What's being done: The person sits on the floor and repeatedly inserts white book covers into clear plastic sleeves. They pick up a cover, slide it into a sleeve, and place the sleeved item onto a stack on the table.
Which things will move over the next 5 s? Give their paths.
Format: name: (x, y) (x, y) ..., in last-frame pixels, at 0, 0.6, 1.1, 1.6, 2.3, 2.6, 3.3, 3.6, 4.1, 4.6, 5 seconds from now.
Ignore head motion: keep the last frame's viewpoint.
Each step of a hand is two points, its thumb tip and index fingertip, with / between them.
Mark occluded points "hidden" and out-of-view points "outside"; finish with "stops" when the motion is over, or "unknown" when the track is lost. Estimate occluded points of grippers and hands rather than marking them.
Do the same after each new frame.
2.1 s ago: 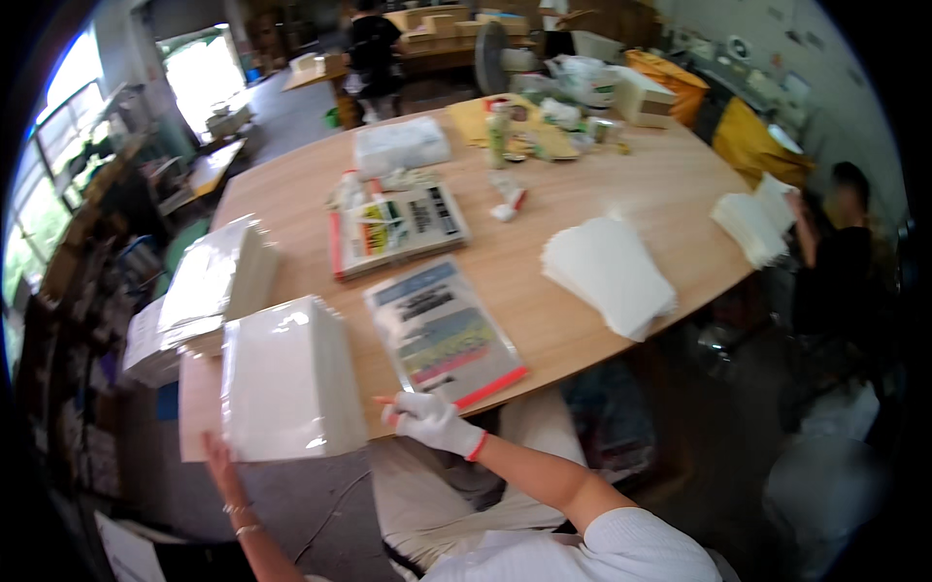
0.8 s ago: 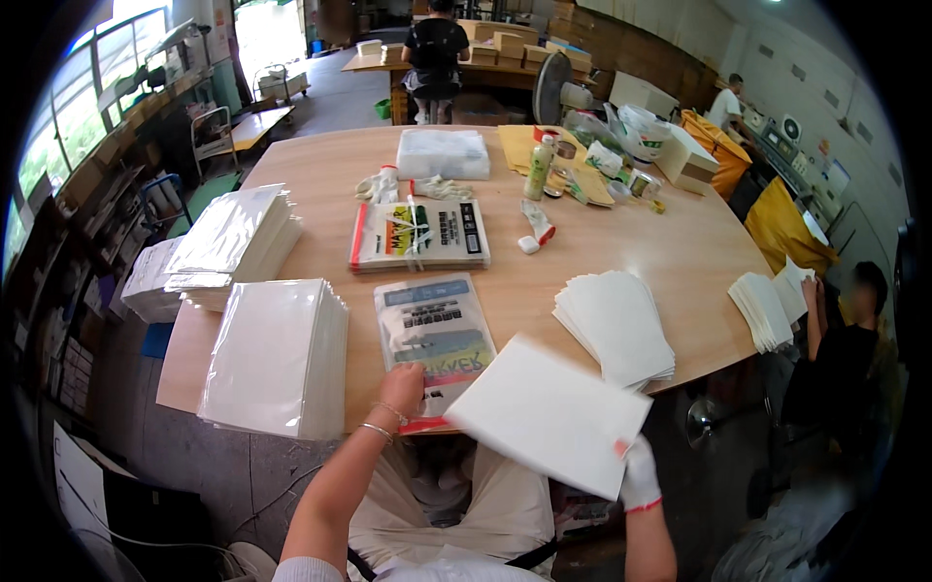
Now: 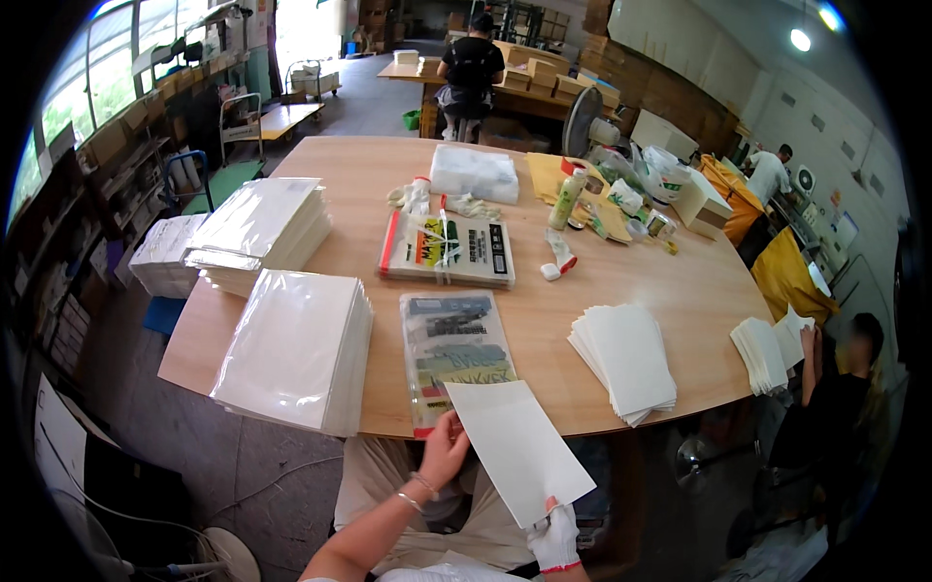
white book cover: (517, 448) (482, 381) (486, 383) (485, 388) (481, 397) (475, 403) (291, 339) stops
clear printed plastic sleeve: (463, 367) (480, 390) (483, 389) (481, 391) (478, 398) (474, 404) (291, 339) stops
white book cover: (632, 358) (632, 358) (632, 358) (632, 358) (632, 358) (632, 358) (632, 358) (637, 359) (630, 350) (524, 466) (513, 444)
left hand: (469, 427)/(468, 414) (477, 470)/(478, 461) (424, 463)/(441, 467) (418, 470)/(415, 454) (413, 452)/(413, 457) (423, 444)/(418, 437) (214, 380)/(207, 357) (246, 403)/(243, 392) (441, 409)/(443, 396) (431, 396)/(434, 382) (432, 386)/(429, 388)
right hand: (552, 500)/(555, 488) (506, 446)/(496, 440) (444, 478)/(448, 475) (577, 493)/(578, 483) (526, 445)/(533, 450) (509, 456)/(513, 440) (385, 416)/(379, 405) (611, 417)/(616, 409) (672, 386)/(659, 391) (594, 479)/(583, 463) (553, 489)/(551, 473)

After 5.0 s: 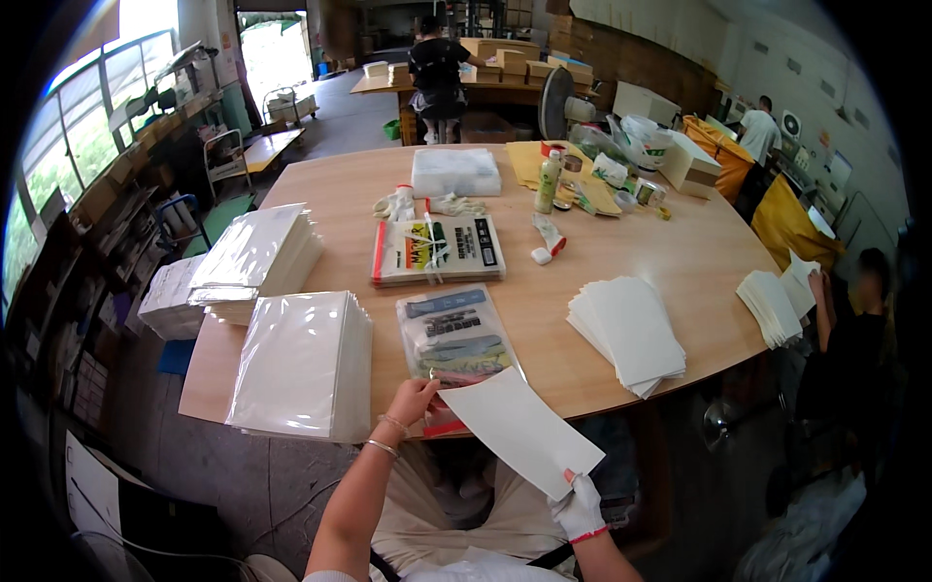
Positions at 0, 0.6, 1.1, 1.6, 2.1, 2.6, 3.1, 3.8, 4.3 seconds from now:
white book cover: (523, 432) (516, 434) (488, 378) (482, 386) (483, 381) (480, 391) (343, 349) (281, 371) (286, 364)
clear printed plastic sleeve: (459, 354) (488, 393) (488, 383) (482, 391) (483, 385) (480, 391) (343, 349) (281, 371) (286, 364)
left hand: (436, 386)/(434, 388) (505, 456)/(511, 449) (462, 460)/(471, 457) (441, 464)/(461, 470) (452, 459)/(453, 449) (431, 440)/(433, 442) (288, 414)/(282, 391) (220, 416)/(215, 396) (396, 433)/(400, 425)
right hand: (569, 472)/(565, 456) (544, 483)/(542, 479) (504, 461)/(501, 460) (647, 416)/(644, 420) (549, 443)/(550, 436) (542, 430)/(551, 430) (416, 418)/(412, 403) (607, 395)/(613, 384) (645, 370)/(652, 371)

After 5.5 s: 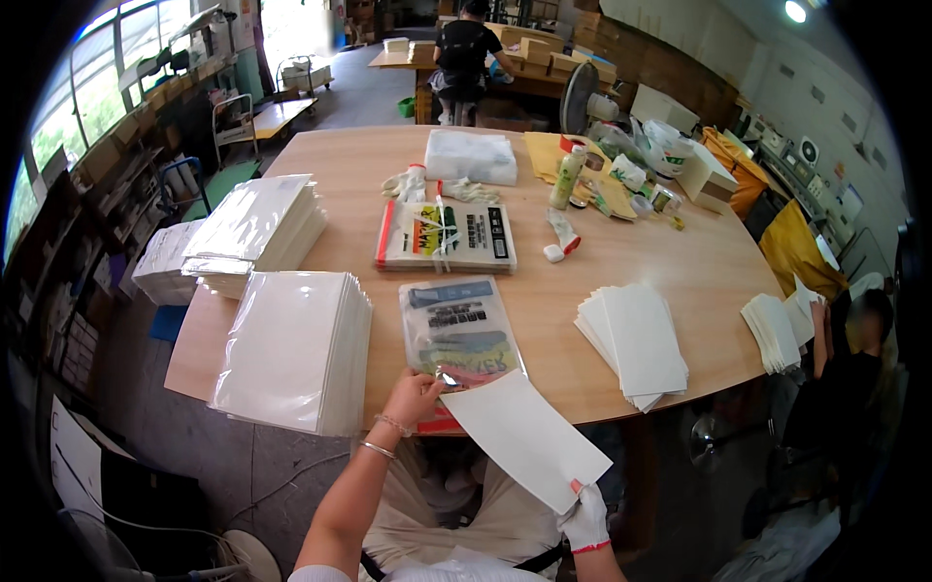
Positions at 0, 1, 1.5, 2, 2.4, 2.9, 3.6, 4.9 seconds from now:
white book cover: (526, 439) (499, 393) (494, 375) (488, 381) (491, 381) (491, 391) (275, 343) (279, 345)
clear printed plastic sleeve: (462, 349) (500, 396) (495, 381) (490, 385) (496, 384) (495, 390) (276, 344) (279, 345)
left hand: (441, 380)/(431, 380) (502, 472)/(505, 463) (448, 456)/(464, 459) (438, 465)/(444, 462) (445, 462)/(444, 456) (434, 446)/(438, 445) (209, 381)/(210, 359) (446, 383)/(449, 374)
right hand: (575, 481)/(572, 462) (526, 451)/(521, 447) (468, 463)/(472, 458) (637, 487)/(639, 488) (551, 448)/(551, 441) (544, 437)/(552, 435) (320, 399)/(317, 390) (674, 397)/(675, 384)

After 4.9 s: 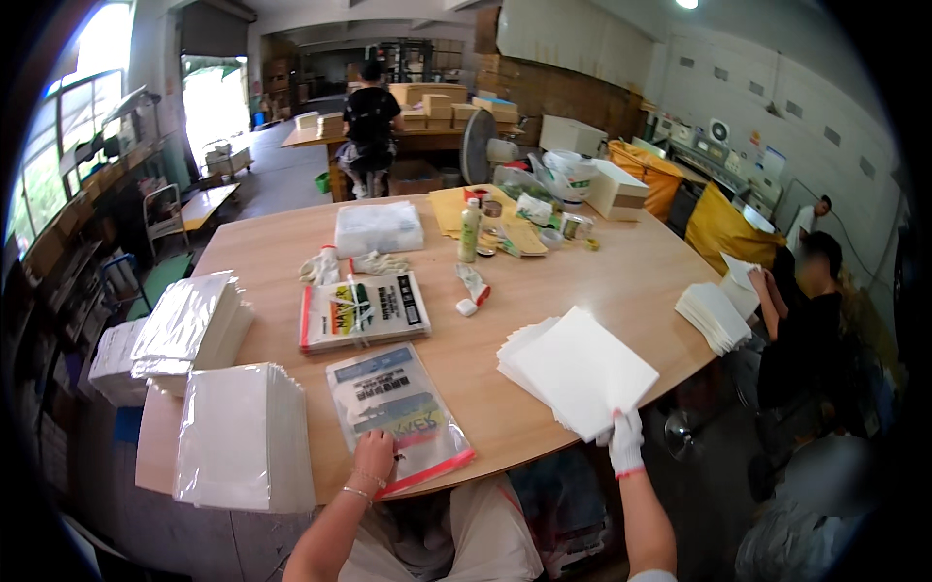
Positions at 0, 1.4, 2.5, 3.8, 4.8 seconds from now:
white book cover: (585, 371) (446, 464) (431, 440) (421, 464) (228, 435)
clear printed plastic sleeve: (398, 415) (443, 454) (431, 444) (421, 464) (228, 435)
left hand: (390, 450)/(390, 442) (458, 517)/(460, 508) (398, 521)/(404, 521) (378, 502)/(373, 493) (165, 475)/(147, 459)
right hand: (617, 413)/(615, 401) (480, 515)/(478, 510) (619, 498)/(619, 498) (474, 505)/(471, 498) (579, 440)/(584, 426)

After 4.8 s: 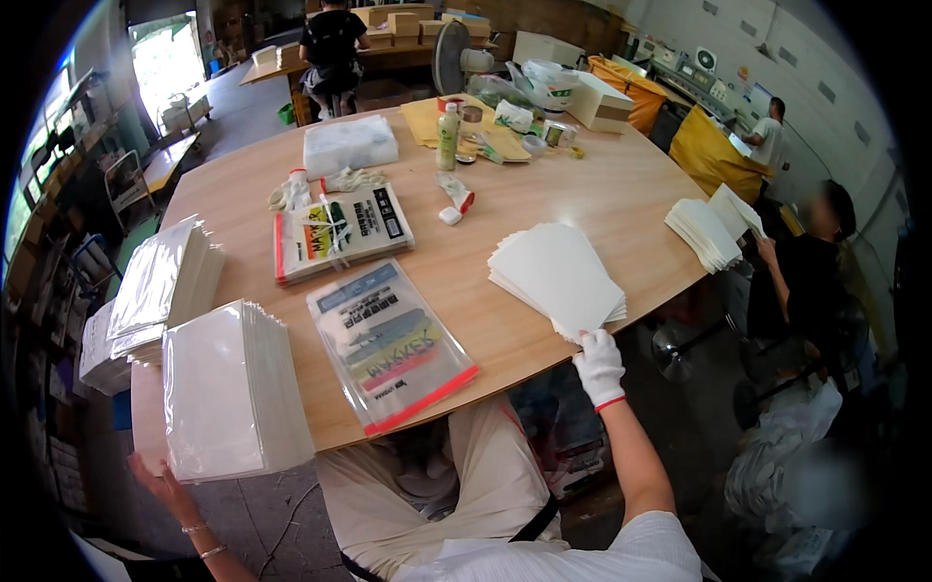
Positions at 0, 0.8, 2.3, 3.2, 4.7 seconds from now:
white book cover: (568, 278) (568, 275) (430, 398) (400, 370) (410, 363)
clear printed plastic sleeve: (389, 345) (386, 340) (418, 374) (402, 376) (410, 363)
left hand: (158, 462)/(138, 451) (384, 380)/(382, 375) (462, 440)/(464, 432) (391, 458)/(411, 457) (370, 425)/(371, 428)
right hand: (576, 352)/(580, 337) (608, 300)/(604, 293) (483, 438)/(477, 432) (495, 418)/(495, 419) (480, 384)/(486, 382)

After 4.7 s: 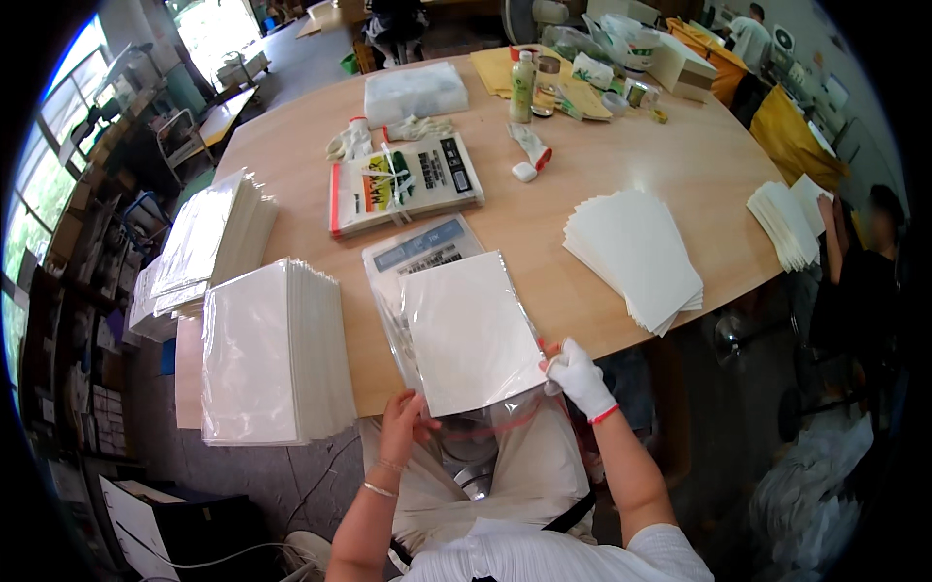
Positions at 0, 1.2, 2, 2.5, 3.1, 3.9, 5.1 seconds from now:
white book cover: (470, 332) (482, 276) (248, 359) stops
clear printed plastic sleeve: (470, 332) (482, 276) (248, 359) stops
white book cover: (644, 258) (644, 258) (644, 258) (645, 254) (653, 256) (566, 419) (532, 384)
clear printed plastic sleeve: hidden (457, 329) (457, 329) (492, 303) (487, 300) (442, 306) (450, 307)
left hand: (420, 394)/(422, 395) (436, 285)/(446, 264) (211, 410)/(205, 390) (547, 380)/(544, 358) (532, 338)/(524, 329) (448, 353)/(448, 343) (491, 373)/(461, 351)
right hand: (543, 362)/(550, 360) (557, 301)/(545, 290) (357, 397)/(350, 385) (656, 324)/(663, 310) (694, 288)/(690, 284) (644, 421)/(631, 402) (592, 419)/(587, 408)

